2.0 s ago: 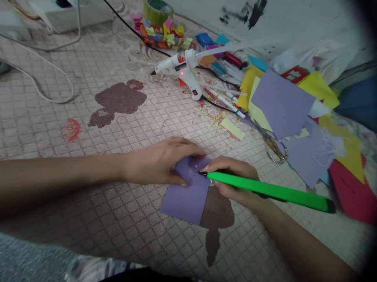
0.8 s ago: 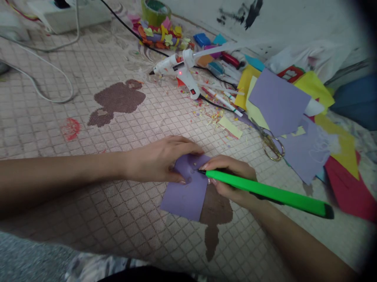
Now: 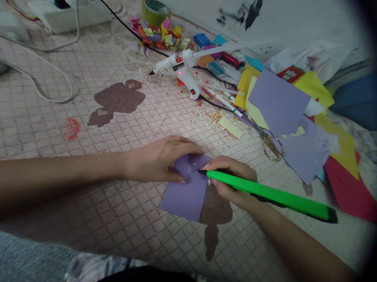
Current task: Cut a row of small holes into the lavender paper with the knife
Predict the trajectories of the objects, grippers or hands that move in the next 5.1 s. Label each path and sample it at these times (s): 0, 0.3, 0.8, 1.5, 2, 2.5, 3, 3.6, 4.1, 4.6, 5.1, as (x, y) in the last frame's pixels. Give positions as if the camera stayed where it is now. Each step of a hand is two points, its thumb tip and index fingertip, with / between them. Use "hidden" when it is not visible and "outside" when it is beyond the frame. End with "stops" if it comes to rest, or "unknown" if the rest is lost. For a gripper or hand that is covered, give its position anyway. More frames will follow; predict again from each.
green and black utility knife: (267, 193) (267, 195) (269, 208) (269, 201) (269, 193) (268, 186) (278, 194) (272, 186) (269, 184) (271, 184) (273, 189)
left hand: (188, 181)/(207, 158) (189, 180)/(206, 158) (188, 180)/(206, 157) (188, 181)/(206, 157) (188, 180)/(206, 156) (188, 182)/(206, 156) (196, 175)/(205, 156) (192, 157)/(203, 152) (194, 153)/(202, 148) (189, 149)/(201, 147) (195, 170)/(171, 183)
right hand: (211, 178)/(205, 173) (210, 178)/(204, 174) (208, 179)/(201, 174) (210, 179)/(205, 173) (211, 175)/(206, 169) (213, 173)/(209, 167) (220, 173)/(217, 166) (218, 169)/(216, 163) (218, 167)/(217, 162) (218, 169)/(216, 163) (217, 171)/(213, 165)

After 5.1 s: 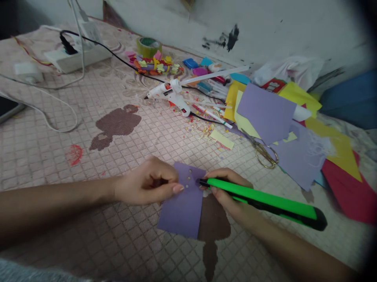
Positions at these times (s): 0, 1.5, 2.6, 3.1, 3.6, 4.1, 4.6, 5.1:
green and black utility knife: (263, 201) (251, 193) (264, 203) (259, 201) (258, 202) (258, 203) (256, 206) (258, 204)
small lavender paper with holes: (183, 202) (183, 202) (187, 196) stops
left hand: (185, 188)/(165, 202) (180, 152)/(188, 142) (183, 233)/(201, 226) (185, 232)/(197, 229) (185, 231)/(196, 228) (185, 233)/(197, 230) (185, 230)/(197, 227) (186, 228)/(197, 227)
right hand: (211, 185)/(206, 180) (215, 204)/(207, 197) (210, 175)/(205, 169) (207, 177)/(202, 170) (205, 177)/(201, 170) (205, 177)/(201, 171) (203, 177)/(198, 171) (205, 178)/(201, 171)

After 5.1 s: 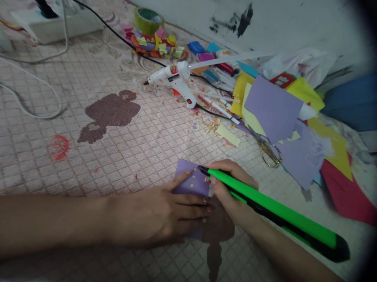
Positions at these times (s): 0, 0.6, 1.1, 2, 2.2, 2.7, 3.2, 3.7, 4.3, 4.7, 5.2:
green and black utility knife: (274, 209) (271, 212) (272, 215) (275, 210) (273, 211) (272, 215) (275, 193) (284, 203) (279, 191) (267, 196) (269, 198)
small lavender paper with holes: (190, 194) (190, 194) (190, 194) (191, 194) (191, 194) (191, 194) (191, 194) (190, 199) (199, 191) (200, 195) (200, 196)
left hand: (190, 231)/(201, 228) (190, 233)/(201, 228) (191, 232)/(202, 228) (189, 234)/(203, 228) (189, 234)/(202, 229) (190, 235)/(203, 229) (193, 236)/(210, 226) (180, 246)/(196, 222) (212, 244)/(213, 223) (194, 225)/(203, 202) (191, 223)/(205, 195)
right hand: (212, 178)/(208, 170) (210, 177)/(205, 170) (212, 178)/(207, 171) (214, 177)/(210, 169) (212, 178)/(208, 171) (211, 178)/(206, 172) (220, 169)/(217, 162) (224, 176)/(221, 168) (223, 167)/(220, 161) (213, 170)/(209, 163) (213, 172)/(208, 164)

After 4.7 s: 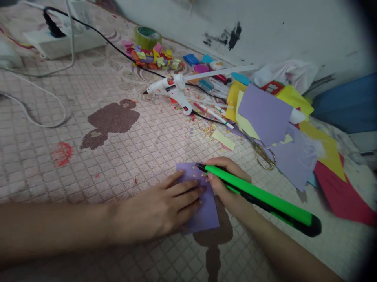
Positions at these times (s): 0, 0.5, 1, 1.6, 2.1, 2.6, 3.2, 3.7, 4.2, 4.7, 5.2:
green and black utility knife: (259, 197) (261, 198) (260, 202) (260, 196) (259, 197) (256, 184) (255, 185) (262, 188) (258, 193) (257, 190) (261, 196)
left hand: (193, 228)/(201, 205) (190, 227)/(202, 198) (191, 227)/(203, 198) (190, 226)/(203, 198) (190, 221)/(203, 198) (189, 225)/(203, 198) stops

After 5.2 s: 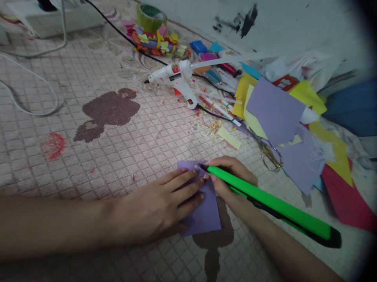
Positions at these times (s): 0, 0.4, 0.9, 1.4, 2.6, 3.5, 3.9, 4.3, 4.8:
green and black utility knife: (270, 203) (270, 203) (276, 208) (277, 211) (266, 216) (264, 198) (261, 204) (260, 205) (265, 193)
left hand: (190, 228)/(205, 198) (189, 227)/(204, 199) (188, 225)/(204, 199) (193, 234)/(207, 197) (191, 255)/(209, 219) stops
right hand: (212, 174)/(209, 168) (212, 174)/(207, 168) (215, 174)/(210, 166) (215, 175)/(210, 167) (209, 180)/(201, 171) (210, 174)/(203, 170) (207, 177)/(201, 171) (206, 178)/(199, 171) (213, 171)/(208, 166)

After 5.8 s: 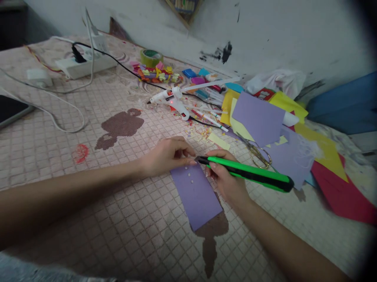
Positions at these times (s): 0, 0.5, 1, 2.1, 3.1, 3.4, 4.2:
green and black utility knife: (245, 172) (248, 169) (247, 165) (279, 213) (254, 185) (251, 191) (258, 199)
small lavender paper with holes: (197, 194) (197, 194) (197, 194) (198, 193) (176, 197) (176, 196) (179, 183)
left hand: (196, 162)/(195, 158) (190, 143)/(177, 151) (190, 158)/(185, 148) (182, 180)/(194, 154) (187, 266)/(182, 266) (187, 256)/(191, 261) (185, 233)/(195, 227)
right hand: (209, 163)/(207, 157) (216, 159)/(216, 153) (219, 158)/(219, 152) (229, 198)/(226, 189) (216, 176)/(215, 169) (212, 184)/(210, 177) (207, 181)/(200, 173)

